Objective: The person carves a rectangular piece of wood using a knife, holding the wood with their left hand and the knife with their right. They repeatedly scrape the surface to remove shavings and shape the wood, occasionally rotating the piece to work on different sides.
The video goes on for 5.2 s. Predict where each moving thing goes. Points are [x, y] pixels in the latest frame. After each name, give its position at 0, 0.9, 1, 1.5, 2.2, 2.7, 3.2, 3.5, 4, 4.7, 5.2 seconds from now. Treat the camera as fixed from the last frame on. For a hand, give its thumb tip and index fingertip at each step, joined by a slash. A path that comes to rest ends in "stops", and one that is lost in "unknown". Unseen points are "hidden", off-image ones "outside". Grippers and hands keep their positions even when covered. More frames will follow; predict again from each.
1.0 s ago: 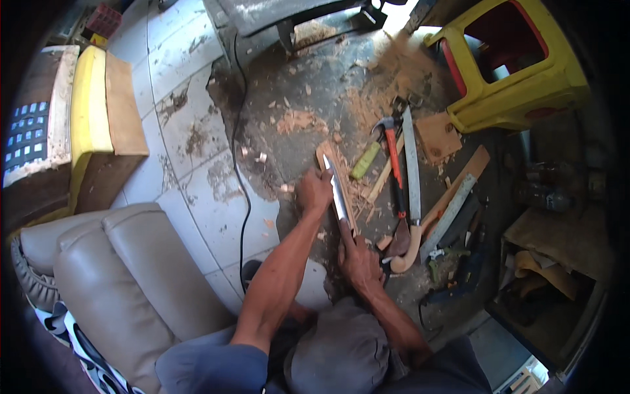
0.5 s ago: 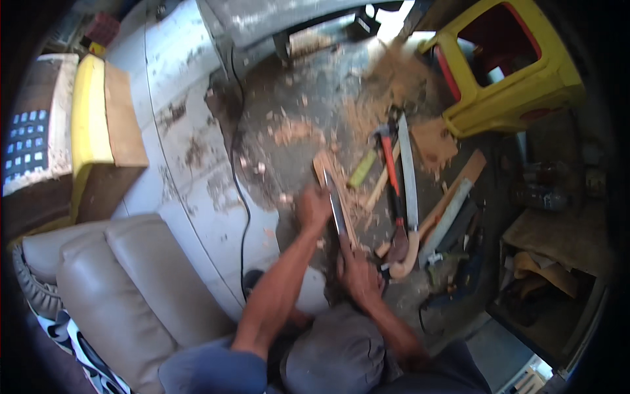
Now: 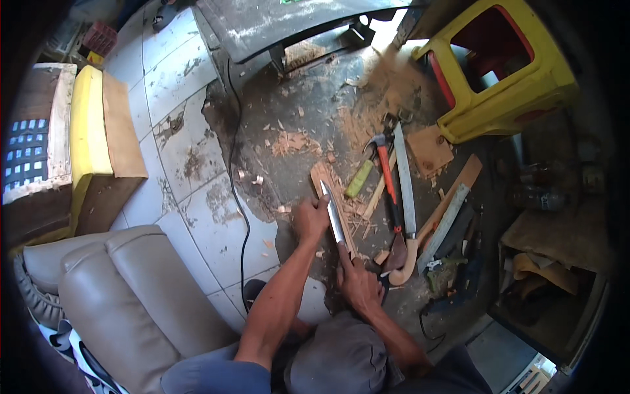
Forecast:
carved rectangular wood piece: [337, 209] [336, 208] [335, 203] [330, 207] [330, 216] [324, 216] [310, 222] [319, 208] [368, 121] [290, 167] [300, 185]
small knife with dark handle: [337, 229] [332, 221] [332, 218] [328, 219] [393, 234] [440, 231] [483, 252] [492, 255] hidden hidden hidden
machete with curved wooden handle: [407, 199] [407, 199] [407, 199] [407, 199] [407, 199] [407, 199] [407, 199] [407, 199] [425, 205] [371, 196] [347, 214]
left hand: [324, 190]/[315, 203] [324, 187]/[313, 197] [323, 185]/[313, 196] [320, 180]/[311, 192] [315, 170]/[316, 160] [295, 155]/[288, 148] [292, 156]/[289, 163] [292, 133]/[288, 132] outside [188, 102]/[221, 94] [198, 97]/[237, 86]
right hand: [339, 266]/[340, 238] [334, 261]/[338, 235] [332, 260]/[336, 233] [331, 264]/[333, 235] [390, 270]/[397, 247] [432, 263]/[440, 246] [468, 270]/[479, 263] [468, 250]/[479, 242] [414, 247]/[422, 236] [411, 278]/[404, 253] [399, 279]/[397, 241]

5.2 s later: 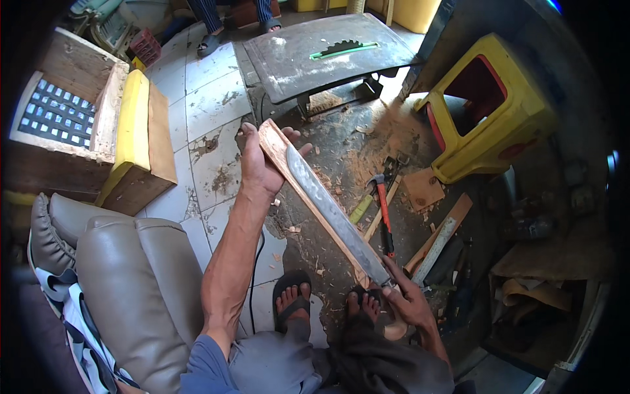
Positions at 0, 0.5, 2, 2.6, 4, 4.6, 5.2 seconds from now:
carved rectangular wood piece: [311, 205] [314, 209] [267, 179] [231, 178] [257, 187] [280, 230] [284, 226]
machete with curved wooden handle: [345, 229] [335, 222] [295, 233] [250, 225] [369, 162] [411, 205] [407, 208]
left hand: [244, 126]/[273, 124] [254, 129]/[281, 127] [231, 148]/[248, 135] [210, 149]/[220, 145] [224, 163]/[239, 160] [264, 219]/[268, 218] [267, 220]/[270, 218]
right hand: [386, 289]/[386, 258] [377, 285]/[375, 259] [319, 288]/[333, 238] [328, 311]/[331, 247] [393, 238]/[390, 226] [408, 243]/[407, 243] [401, 246]/[407, 241]

